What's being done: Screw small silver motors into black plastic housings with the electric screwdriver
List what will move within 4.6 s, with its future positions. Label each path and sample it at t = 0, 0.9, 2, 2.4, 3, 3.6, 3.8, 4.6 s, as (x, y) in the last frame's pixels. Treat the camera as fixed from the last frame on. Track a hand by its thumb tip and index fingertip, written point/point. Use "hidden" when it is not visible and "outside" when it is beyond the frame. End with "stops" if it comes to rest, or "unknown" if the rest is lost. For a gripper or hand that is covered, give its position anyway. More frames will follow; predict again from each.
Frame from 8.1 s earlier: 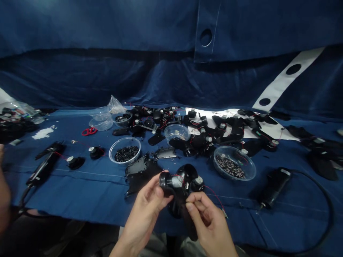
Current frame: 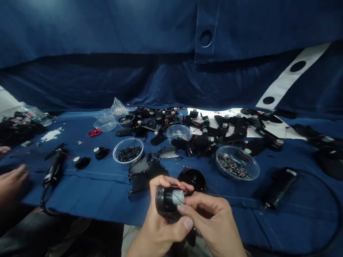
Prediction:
black plastic housing with silver motor: (173, 203) (173, 203) (176, 195) (179, 204) (165, 200) (169, 198) (174, 202) (178, 204)
black electric screwdriver: (279, 188) (279, 188) (279, 184) (338, 223) (283, 189) (277, 197) (323, 215) (282, 212)
left hand: (189, 217)/(170, 188) (190, 216)/(170, 186) (174, 186)/(161, 165) (180, 206)/(167, 177) (163, 193)/(150, 172) (166, 194)/(153, 170) (172, 202)/(159, 176) (184, 213)/(169, 182)
right hand: (178, 206)/(179, 215) (176, 211)/(181, 208) (262, 171)/(296, 177) outside (315, 179)/(264, 161) (315, 174)/(257, 163) outside/(292, 174) outside/(297, 188)

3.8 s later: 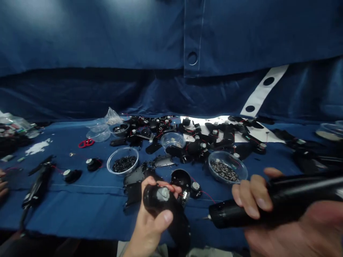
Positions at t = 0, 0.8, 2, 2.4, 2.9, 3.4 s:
black plastic housing with silver motor: (169, 208) (173, 210) (176, 206) (176, 205) (158, 210) (172, 198)
black electric screwdriver: (279, 201) (244, 199) (248, 191) (250, 198) (261, 196) (265, 196)
left hand: (167, 208)/(154, 183) (179, 218)/(164, 189) (183, 209)/(169, 186) (180, 207)/(167, 182) (145, 195)/(151, 173) (185, 222)/(173, 168)
right hand: outside/(265, 173) (302, 184)/(264, 183) (256, 174)/(252, 187) (290, 194)/(273, 190) unknown

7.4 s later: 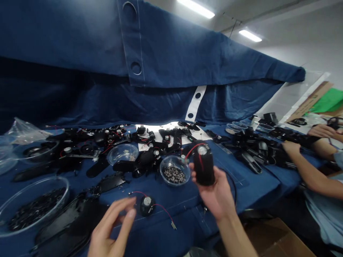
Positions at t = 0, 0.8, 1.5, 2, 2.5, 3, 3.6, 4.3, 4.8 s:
black plastic housing with silver motor: (203, 164) (143, 210) (160, 198) hidden hidden hidden hidden hidden hidden
flat black housing with motor and red wires: (125, 166) (125, 166) (125, 166) (125, 166) (125, 166) (122, 169) (128, 199) (125, 203) outside
left hand: (135, 212)/(134, 201) (136, 207)/(139, 187) (142, 232)/(148, 202) (90, 252)/(96, 234) (93, 235)/(99, 213) (88, 240)/(89, 214) (96, 212)/(100, 184) (88, 213)/(101, 188) (79, 219)/(99, 203)
right hand: (211, 165)/(196, 161) (145, 251)/(147, 214) (167, 213)/(156, 213) unknown

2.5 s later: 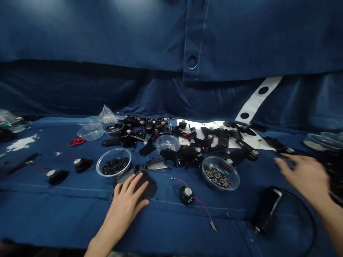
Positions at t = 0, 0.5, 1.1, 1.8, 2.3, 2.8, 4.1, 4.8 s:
black electric screwdriver: (267, 209) (267, 209) (267, 209) (267, 209) (267, 209) (305, 227) (239, 238) (242, 226)
flat black housing with motor and red wires: (169, 154) (166, 154) (173, 181) (172, 183) (137, 210) (115, 210) (135, 203) (157, 213)
left hand: (144, 197)/(149, 183) (143, 198)/(145, 181) (156, 181)/(156, 161) (152, 179)/(157, 164) (141, 181)/(153, 175) (121, 183)/(132, 168) (142, 187)/(149, 182) (150, 179)/(171, 186)
right hand: (280, 151)/(271, 153) (164, 151)/(164, 146) (184, 190)/(188, 194) (184, 198)/(182, 192) (262, 202)/(287, 204) (326, 224)/(290, 203) (262, 205)/(224, 200) (293, 202)/(242, 180)

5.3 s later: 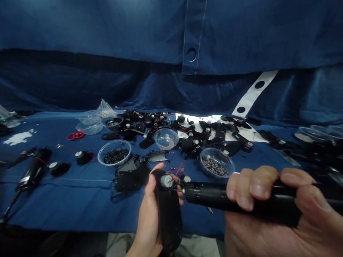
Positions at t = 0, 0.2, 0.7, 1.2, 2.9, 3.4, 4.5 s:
black electric screwdriver: (260, 200) (257, 197) (254, 195) (258, 194) (273, 176) (257, 176) (257, 176)
flat black housing with motor and red wires: (169, 210) (169, 209) (169, 208) (169, 207) (170, 177) (172, 184) (154, 192)
left hand: (154, 171)/(160, 163) (155, 172)/(161, 164) (158, 170)/(164, 165) (165, 169)/(171, 166) (168, 152)/(178, 151) (165, 157)/(178, 158) (145, 162)/(159, 155)
right hand: (303, 173)/(289, 183) (294, 172)/(283, 179) (290, 196)/(271, 188) (283, 204)/(268, 195) (280, 150)/(273, 161) (221, 169)/(220, 164) (190, 180)/(188, 175)

